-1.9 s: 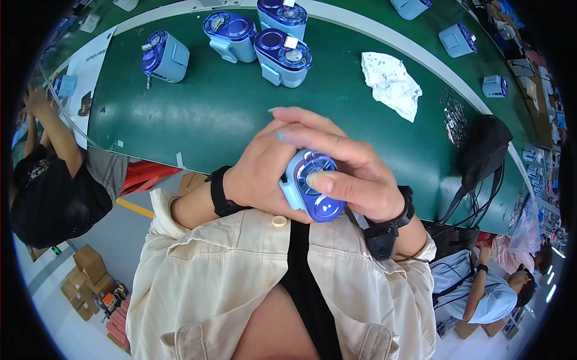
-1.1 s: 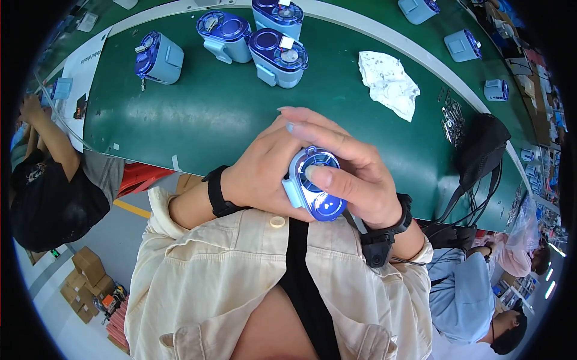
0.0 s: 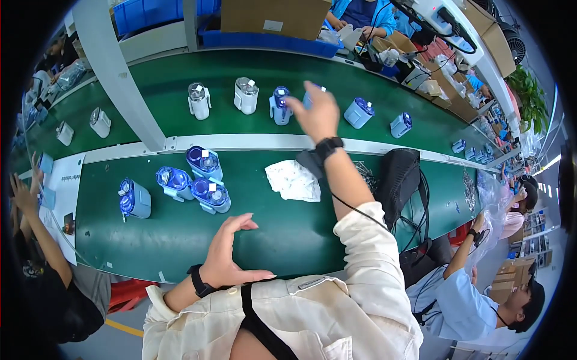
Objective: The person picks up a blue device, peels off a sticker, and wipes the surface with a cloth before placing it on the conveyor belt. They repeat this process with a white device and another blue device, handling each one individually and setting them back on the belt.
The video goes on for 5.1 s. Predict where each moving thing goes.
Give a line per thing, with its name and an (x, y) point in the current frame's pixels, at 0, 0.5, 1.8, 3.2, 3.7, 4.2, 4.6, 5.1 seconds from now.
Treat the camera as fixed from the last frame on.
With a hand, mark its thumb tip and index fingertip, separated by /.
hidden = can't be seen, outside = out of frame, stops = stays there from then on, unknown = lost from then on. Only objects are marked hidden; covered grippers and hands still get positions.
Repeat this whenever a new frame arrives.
blue device with dark blue lid: (359, 112) (372, 119) (248, 257) (246, 257) (260, 234) (373, 123) (375, 127) (381, 137)
blue device with dark blue lid: (311, 96) (311, 96) (311, 96) (311, 96) (311, 96) (311, 96) (362, 110) (300, 198)
left hand: (271, 273)/(251, 215) (269, 281)/(254, 217) (257, 264)/(234, 219) (256, 255)/(224, 223) (272, 245)/(236, 206) (262, 247)/(242, 214) (251, 241)/(237, 210) (260, 268)/(229, 200)
right hand: (287, 103)/(308, 83) (365, 120)/(395, 99) (262, 248)/(268, 247) (252, 242)/(227, 217) (275, 211)/(254, 193) (384, 108)/(385, 113) (356, 110)/(370, 97) (318, 208)/(309, 170)

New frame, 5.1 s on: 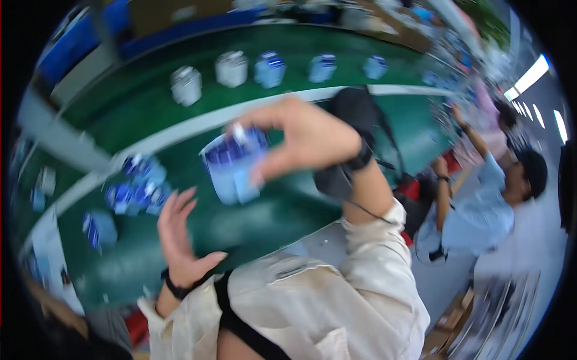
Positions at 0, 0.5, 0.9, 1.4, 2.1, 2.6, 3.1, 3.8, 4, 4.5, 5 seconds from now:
blue device with dark blue lid: (236, 166) (196, 252) (200, 247) (196, 238) (195, 237) (196, 235) (200, 242) (203, 243) (204, 244) (195, 232) (202, 223)
left hand: (224, 252)/(171, 192) (242, 266)/(187, 198) (242, 256)/(191, 199) (226, 230)/(173, 200) (218, 229)/(170, 203) (228, 236)/(176, 197) (236, 240)/(183, 203) (234, 234)/(177, 210) (234, 232)/(173, 213) (228, 226)/(174, 205) (230, 244)/(177, 191)
right hand: (258, 170)/(235, 132) (231, 248)/(197, 225) (228, 235)/(214, 225) (224, 225)/(220, 213) (227, 224)/(212, 211) (224, 228)/(207, 213) (222, 227)/(210, 213) (205, 232)/(183, 223) (205, 239)/(184, 233) (198, 213)/(176, 210) (203, 199)/(183, 197)

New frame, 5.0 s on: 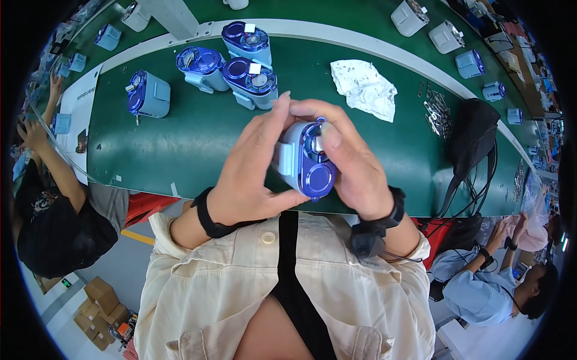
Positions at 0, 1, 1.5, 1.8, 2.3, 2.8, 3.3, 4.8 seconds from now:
blue device with dark blue lid: (307, 160) (298, 170) (304, 165) (305, 173) (310, 184) (305, 174) (331, 146) (408, 12)
white device with silver lid: (409, 18) (409, 18) (409, 18) (409, 18) (409, 18) (409, 18) (409, 18) (462, 53)
left hand: (310, 190)/(286, 100) (317, 192)/(302, 122) (317, 194)/(305, 119) (318, 202)/(307, 127) (320, 191)/(306, 135) (316, 190)/(297, 126) (329, 177)/(307, 101) (327, 174)/(317, 110)
right hand: (328, 132)/(293, 113) (333, 174)/(330, 151) (334, 165)/(331, 144) (330, 181)/(322, 149) (323, 177)/(280, 143) (317, 159)/(275, 124) (348, 109)/(314, 84) (459, 52)/(462, 45)

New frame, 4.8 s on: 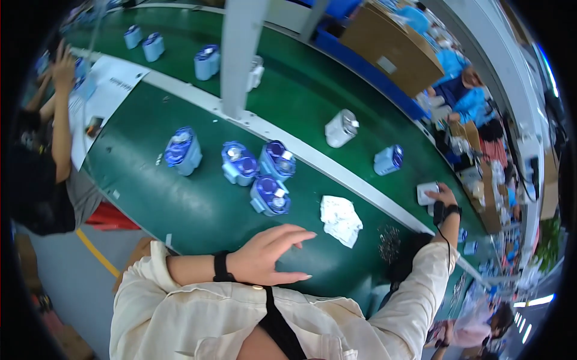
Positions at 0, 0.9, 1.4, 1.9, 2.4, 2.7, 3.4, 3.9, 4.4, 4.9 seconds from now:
white device with silver lid: (428, 193) (274, 260) (186, 194) stops
white device with silver lid: hidden (293, 251) (296, 240) stops
white device with silver lid: (342, 128) (342, 128) (342, 128) (335, 208) (266, 288) (268, 283) (268, 277) (265, 277) (266, 269) (266, 263)
left hand: (303, 276)/(313, 233) (270, 283)/(279, 226) (198, 210)/(166, 178) (246, 285)/(238, 204) (266, 290)/(279, 230) (269, 283)/(276, 231) (274, 273)/(264, 222) (272, 272)/(261, 224) (268, 254)/(258, 224) (266, 246)/(253, 218)
right hand: (426, 192)/(431, 186) (287, 274)/(284, 236) (340, 187)/(365, 155) (342, 224)/(345, 178) (290, 303)/(288, 282) (290, 288)/(295, 278) (286, 276)/(291, 272) (286, 282)/(291, 272) (286, 279)/(297, 268) (285, 274)/(297, 261)

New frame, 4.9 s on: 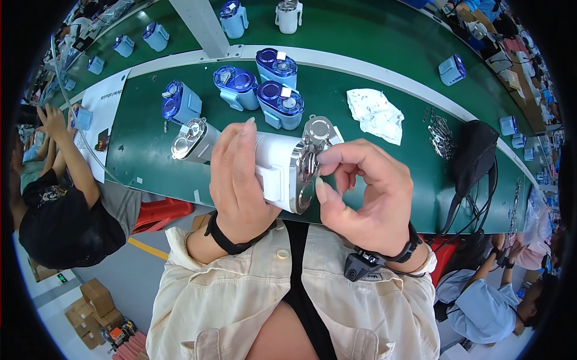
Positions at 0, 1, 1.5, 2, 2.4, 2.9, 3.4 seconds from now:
white device with silver lid: (287, 174) (299, 182) (299, 175) (299, 170) (298, 178) (305, 181) (302, 177)
left hand: (293, 161)/(252, 123) (316, 190)/(287, 116) (312, 179)/(282, 116) (315, 179)/(284, 114) (315, 190)/(290, 119) (319, 196)/(296, 121) (316, 188)/(292, 113)
right hand: (319, 185)/(328, 161) (341, 175)/(334, 155) (339, 169)/(337, 150) (334, 177)/(323, 154) (325, 188)/(324, 152) (316, 188)/(328, 116) (341, 165)/(341, 87)

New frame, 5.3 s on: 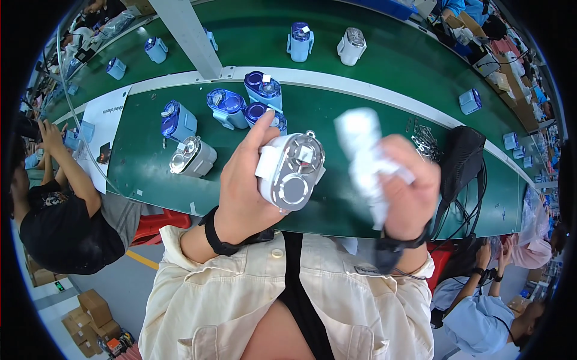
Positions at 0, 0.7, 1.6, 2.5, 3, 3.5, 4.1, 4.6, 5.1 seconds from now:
white device with silver lid: (291, 171) (289, 175) (320, 181) (335, 163) (335, 159) (431, 76) (443, 81) stops
white device with silver lid: (352, 46) (352, 46) (352, 46) (352, 46) (352, 46) (352, 46) (423, 49) (301, 171) (311, 201)
white cloth: (368, 162) (364, 148) (357, 197) (376, 176) stops
left hand: (302, 184)/(272, 112) (299, 189)/(272, 114) (327, 196)/(306, 119) (346, 185)/(312, 102) (346, 187)/(311, 107) (322, 177)/(263, 92) (276, 171)/(220, 104) (317, 223)/(305, 116) (321, 237)/(300, 158)
right hand: (362, 183)/(357, 154) (364, 144)/(366, 128) (365, 202)/(354, 178) (311, 217)/(345, 109) (311, 200)/(352, 129) (420, 74)/(451, 59) (404, 71)/(427, 45) (350, 200)/(331, 127) (336, 185)/(335, 169)

